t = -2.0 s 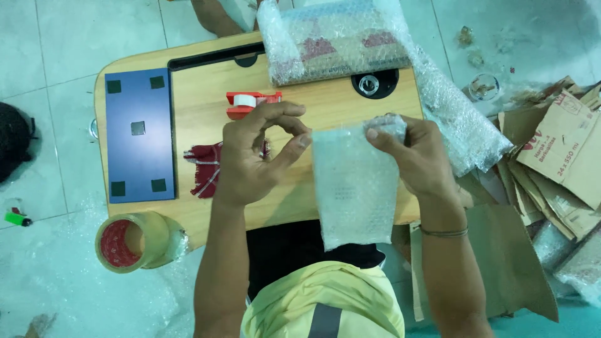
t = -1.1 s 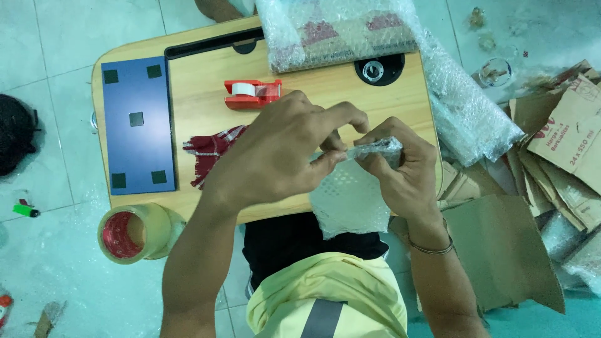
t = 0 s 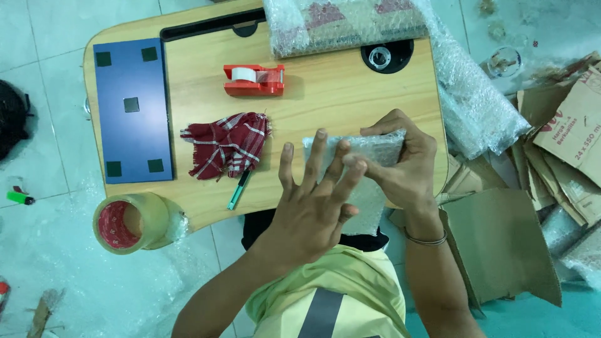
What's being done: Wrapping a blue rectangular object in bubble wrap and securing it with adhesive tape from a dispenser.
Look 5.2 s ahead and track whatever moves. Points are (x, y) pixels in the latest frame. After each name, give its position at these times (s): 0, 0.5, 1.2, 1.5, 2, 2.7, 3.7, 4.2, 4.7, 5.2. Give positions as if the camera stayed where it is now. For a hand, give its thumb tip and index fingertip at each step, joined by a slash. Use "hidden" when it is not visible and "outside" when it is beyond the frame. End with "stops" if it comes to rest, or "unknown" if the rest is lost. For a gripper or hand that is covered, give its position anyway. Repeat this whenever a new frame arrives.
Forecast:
bubble-wrapped rectangular package: (357, 180) (347, 187) (345, 190) (343, 192) (339, 192) (336, 190) (353, 170) (347, 176) stops
red tape dispenser: (254, 81) (254, 81) (254, 81) (254, 81) (254, 81) (254, 81) (254, 81) (289, 86) (288, 81) (288, 80)
left hand: (358, 205)/(359, 162) (341, 160)/(346, 140) (350, 175)/(344, 142) (339, 172)/(339, 145) (336, 164)/(340, 146) (314, 173)/(328, 137) (261, 99)/(233, 29) (289, 102)/(280, 68) (278, 92)/(283, 65) (280, 92)/(282, 64)
right hand: (349, 160)/(364, 136) (342, 166)/(356, 145) (335, 170)/(350, 149) (336, 170)/(349, 149) (339, 174)/(361, 132) (353, 167)/(377, 126) (356, 119)/(372, 68) (308, 99)/(312, 57) (303, 92)/(309, 76) (309, 85)/(319, 87)

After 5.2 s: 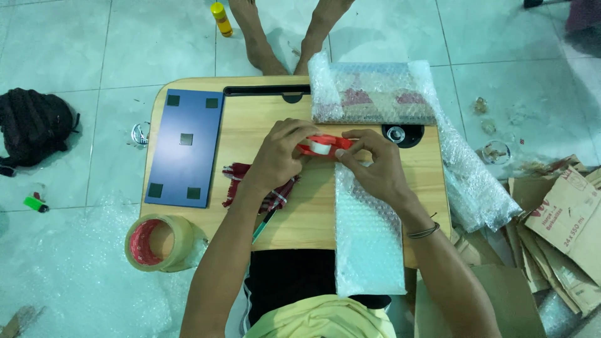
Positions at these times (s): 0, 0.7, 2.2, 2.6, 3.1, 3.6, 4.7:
right hand: (340, 153)/(346, 156) (353, 145)/(357, 150) (356, 143)/(360, 152) (355, 141)/(360, 152) (353, 144)/(360, 154) stops

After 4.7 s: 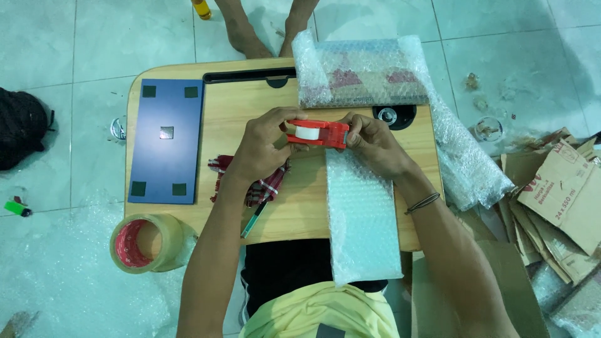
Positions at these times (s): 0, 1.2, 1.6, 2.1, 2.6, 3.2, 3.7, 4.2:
red tape dispenser: (317, 133) (289, 131) (300, 134) stops
left hand: (308, 142)/(307, 115) (285, 146)/(280, 117) (329, 151)/(334, 135) (313, 131)/(307, 131) (309, 141)/(307, 133) (345, 141)/(359, 128) (370, 169)/(394, 153) (363, 165)/(388, 152)
right hand: (346, 134)/(349, 145) (344, 137)/(339, 129) (345, 145)/(345, 96) (387, 120)/(396, 103) (383, 164)/(393, 145) (392, 162)/(385, 161) (387, 175)/(383, 171) (384, 175)/(380, 172)

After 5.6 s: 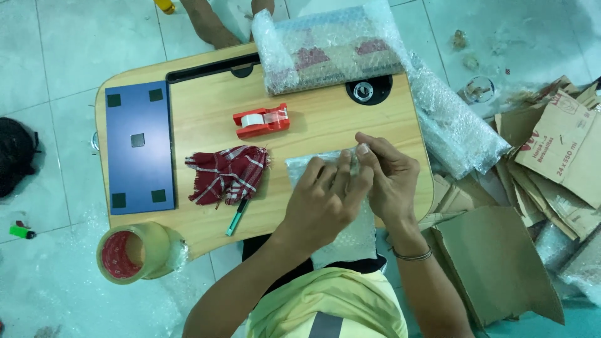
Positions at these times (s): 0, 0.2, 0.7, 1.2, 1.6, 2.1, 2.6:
bubble-wrapped rectangular package: (336, 205) (336, 205) (333, 206) (332, 210) (343, 204) (349, 202) (326, 192)
left hand: (350, 171)/(375, 152) (350, 190)/(368, 169) (363, 209)/(354, 186) (328, 224)/(334, 212) (316, 305)/(315, 279) (330, 283)/(328, 273) (284, 249)/(271, 209)
right hand: (362, 148)/(356, 139) (365, 145)/(360, 135) (349, 146)/(353, 136) (335, 158)/(352, 137) (354, 161)/(359, 139) (367, 155)/(375, 139) (382, 172)/(401, 165)

